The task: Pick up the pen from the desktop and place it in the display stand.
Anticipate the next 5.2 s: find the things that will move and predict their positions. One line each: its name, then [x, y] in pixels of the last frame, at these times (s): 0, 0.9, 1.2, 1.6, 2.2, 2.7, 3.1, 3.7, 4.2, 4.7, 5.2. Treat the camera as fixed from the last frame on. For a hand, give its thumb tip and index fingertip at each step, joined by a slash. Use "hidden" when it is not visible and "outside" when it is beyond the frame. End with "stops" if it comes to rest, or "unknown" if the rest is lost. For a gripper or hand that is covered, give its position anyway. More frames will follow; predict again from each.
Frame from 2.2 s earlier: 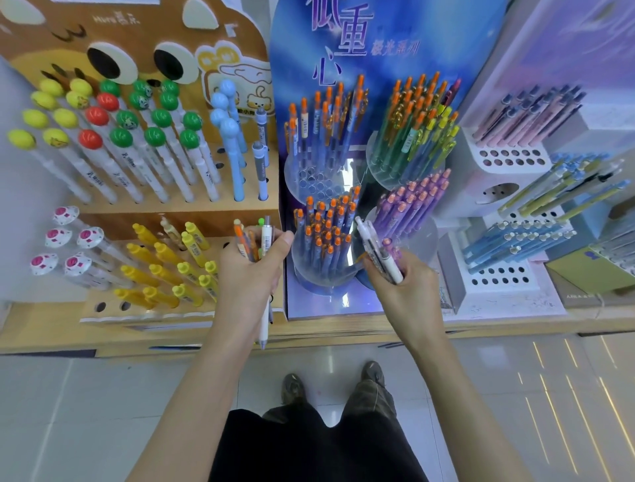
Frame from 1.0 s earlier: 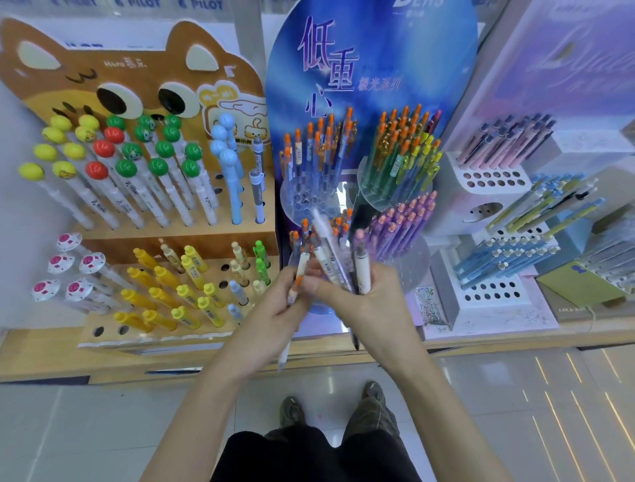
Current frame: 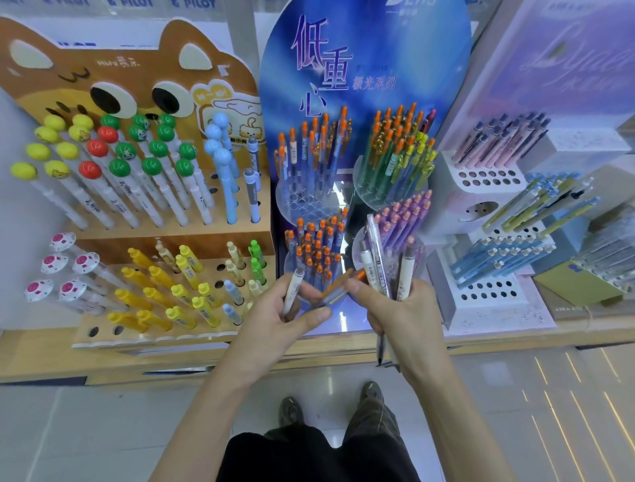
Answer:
blue pen with orange top: [335, 291] [351, 242] [349, 250] [350, 246] [389, 210] [371, 271] [345, 284] [339, 289] [333, 282] [331, 275] hidden
white pen with grey clicker: [292, 296] [273, 248] [280, 253] [277, 250] [289, 240] [293, 239] [274, 261] [261, 255] [264, 257] [284, 264] [306, 295]
purple pen with pink top: [409, 250] [398, 224] [392, 237] [387, 230] [469, 192] [440, 262] [396, 277] [385, 289] [366, 275] [389, 268] [400, 262]
white gel pen: [404, 281] [395, 237] [388, 248] [385, 241] [458, 213] [432, 279] [389, 288] [377, 298] [362, 285] [386, 286] [386, 307]
left hand: [332, 308]/[320, 300] [303, 248]/[294, 240] [312, 253]/[297, 249] [308, 248]/[298, 244] [334, 242]/[301, 248] [345, 250]/[301, 247] [286, 252]/[293, 258] [272, 251]/[284, 253] [272, 258]/[286, 257] [286, 266]/[289, 259] [340, 284]/[331, 284]
right hand: [348, 279]/[357, 291] [365, 229]/[382, 239] [361, 243]/[374, 250] [358, 238]/[368, 242] [405, 198]/[426, 215] [391, 257]/[398, 264] [363, 273]/[376, 286] [353, 282]/[368, 296] [343, 278]/[354, 283] [349, 281]/[357, 278] [359, 275]/[356, 298]

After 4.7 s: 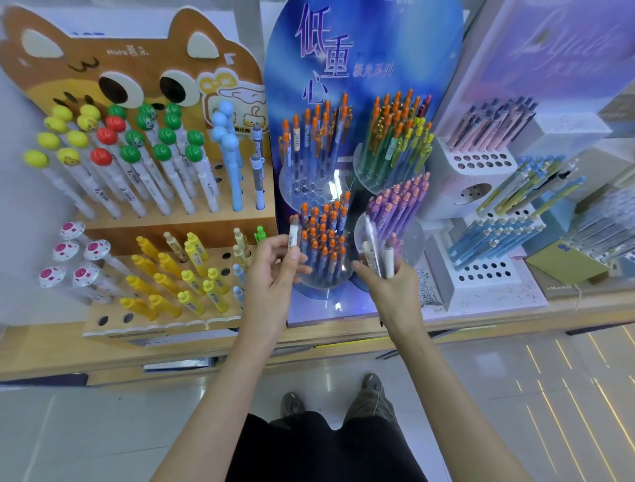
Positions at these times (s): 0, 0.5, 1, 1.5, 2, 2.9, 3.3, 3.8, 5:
white pen with grey clicker: [293, 244] [316, 270] [343, 263] [345, 252] [368, 218] [331, 226] [317, 233] [316, 229] [564, 220]
purple pen with pink top: [391, 248] [402, 240] [418, 228] [415, 213] [413, 200] [434, 219] [431, 214] [393, 224] hidden
white gel pen: [389, 265] [393, 279] [393, 262] [392, 242] [389, 228] [356, 237] [349, 241] [356, 237] outside
clear gel pen: hidden [381, 267] [380, 254] [377, 237] [383, 201] [346, 210] [340, 220] [346, 219] [594, 226]
clear gel pen: hidden hidden hidden hidden hidden [341, 214] [331, 216] [332, 213] [579, 206]
white gel pen: hidden [365, 290] [361, 255] [361, 242] hidden hidden hidden hidden hidden
left hand: [295, 246]/[297, 238] [349, 257]/[339, 260] [391, 296]/[360, 272] [378, 269]/[375, 252] [403, 227]/[393, 248] [363, 222]/[361, 245] [362, 234]/[348, 236] [358, 230]/[352, 246] [616, 232]/[590, 240]
right hand: [353, 263]/[360, 260] [366, 250]/[363, 272] [375, 228]/[341, 221] [389, 207]/[365, 207] [412, 186]/[381, 192] [428, 210]/[442, 212] [425, 212]/[432, 208] [388, 235]/[400, 243] outside

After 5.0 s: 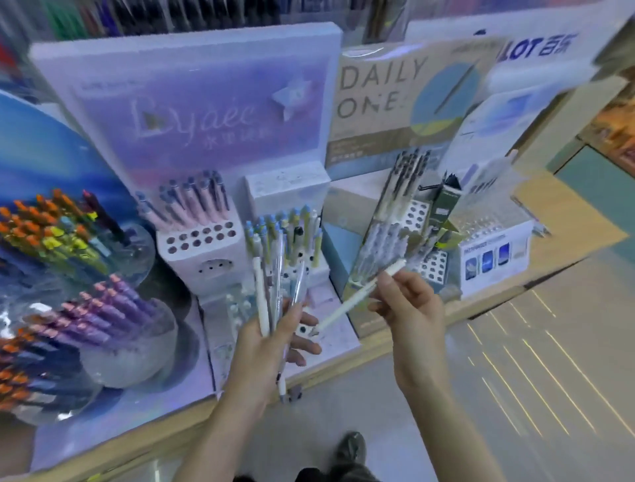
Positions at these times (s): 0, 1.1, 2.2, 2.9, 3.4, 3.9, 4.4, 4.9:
white pen with grey clicker: [262, 300] [343, 215] [370, 223] [344, 245] [350, 245] [359, 246] [374, 239] [352, 250]
white gel pen: [359, 295] [409, 196] hidden hidden hidden hidden hidden hidden
clear gel pen: [296, 298] [370, 219] [397, 228] [417, 238] [403, 239] [404, 238] hidden hidden
clear gel pen: [278, 280] [354, 201] [386, 209] [354, 239] [361, 238] [370, 235] [395, 232] [442, 212]
white gel pen: hidden [361, 266] [383, 247] [362, 280] [369, 278] [377, 280] [392, 269] [369, 282]
left hand: [302, 308]/[308, 308] [371, 217]/[368, 231] [398, 221]/[396, 229] [366, 245]/[370, 250] [373, 243]/[375, 250] [382, 245]/[385, 250] [394, 236]/[408, 244] [372, 250]/[380, 257]
right hand: [379, 275]/[378, 277] [405, 199]/[411, 204] [395, 207]/[399, 228] [419, 236]/[413, 222] [407, 246]/[403, 238] [409, 233]/[402, 225] [404, 209]/[397, 214] [442, 192]/[446, 195]

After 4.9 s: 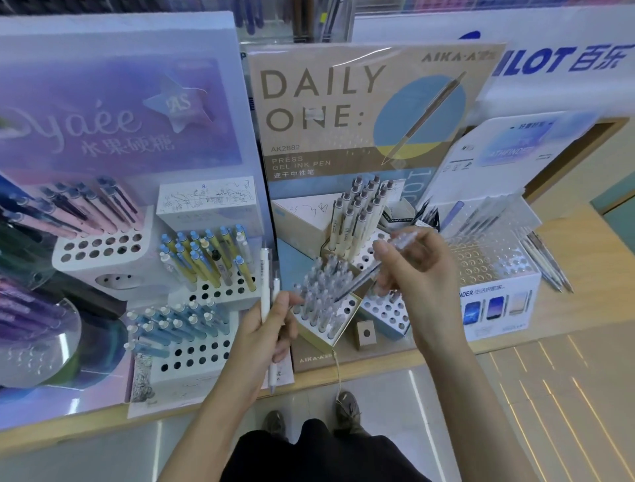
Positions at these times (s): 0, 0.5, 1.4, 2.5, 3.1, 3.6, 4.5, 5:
white pen with grey clicker: [265, 290] [269, 294] [278, 287] [323, 227] [330, 234] [337, 233] [347, 231] [380, 222]
clear gel pen: [375, 266] [370, 294] [341, 313] hidden hidden hidden hidden hidden
white gel pen: [274, 333] [277, 339] [289, 333] [396, 234] [403, 209] [398, 207] [392, 210] hidden
left hand: [285, 295]/[303, 302] [287, 297]/[300, 308] [293, 297]/[297, 309] [325, 240]/[332, 251] [336, 239]/[339, 233] [346, 238]/[348, 229] [359, 242]/[356, 233] [385, 241]/[384, 234]
right hand: [375, 243]/[387, 244] [369, 282]/[371, 282] [342, 316]/[344, 309] [409, 212]/[407, 204] [420, 184]/[414, 179] [416, 177]/[410, 175] [394, 190]/[396, 193] [406, 210]/[397, 201]

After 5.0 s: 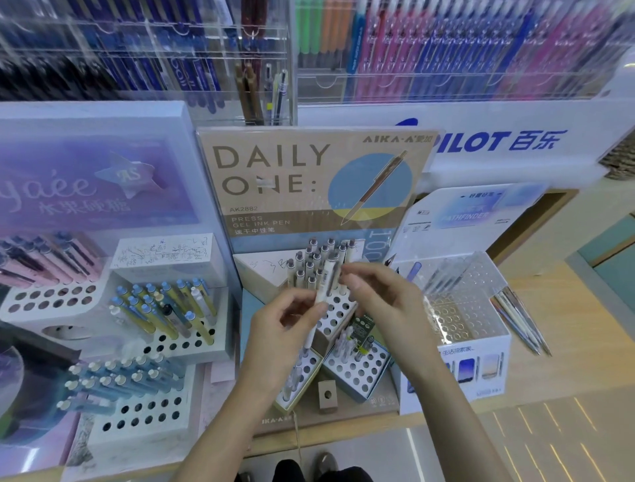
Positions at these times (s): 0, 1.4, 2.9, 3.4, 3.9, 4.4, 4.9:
white pen with grey clicker: [324, 286] [339, 280] [342, 275] hidden hidden hidden hidden
bunch of white and clear pens: [523, 319] [523, 319] [523, 319] [523, 319] [523, 319] [509, 302] [516, 297]
blue pen with orange top: [514, 325] [514, 325] [514, 325] [514, 325] [514, 325] [509, 306] [522, 303]
left hand: [328, 305]/[328, 298] [308, 298]/[299, 290] [318, 288]/[313, 248] [370, 315]/[375, 285] [522, 361]/[525, 346] [498, 323]/[493, 315] [498, 322]/[507, 323]
right hand: [346, 277]/[340, 266] [336, 271]/[341, 260] [353, 256]/[349, 256] [412, 326]/[408, 311] [571, 364]/[561, 358] [501, 321]/[516, 307] [514, 313]/[520, 311]

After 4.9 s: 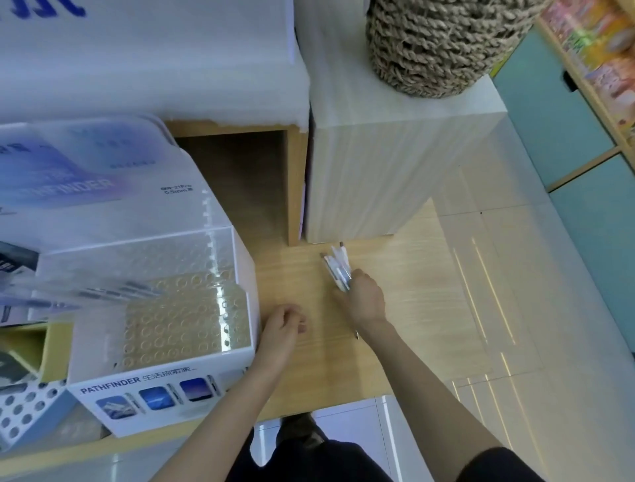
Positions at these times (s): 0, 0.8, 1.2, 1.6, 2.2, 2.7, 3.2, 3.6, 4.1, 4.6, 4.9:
bunch of white and clear pens: [340, 270] [159, 352] outside outside outside outside hidden hidden hidden hidden outside
blue pen with orange top: [278, 303] [107, 378] outside outside outside outside hidden hidden hidden hidden outside
left hand: [296, 308]/[305, 311] [152, 377]/[136, 388] outside outside outside outside outside outside outside outside outside
right hand: [337, 289]/[350, 284] [131, 339]/[96, 348] outside outside outside outside outside unknown

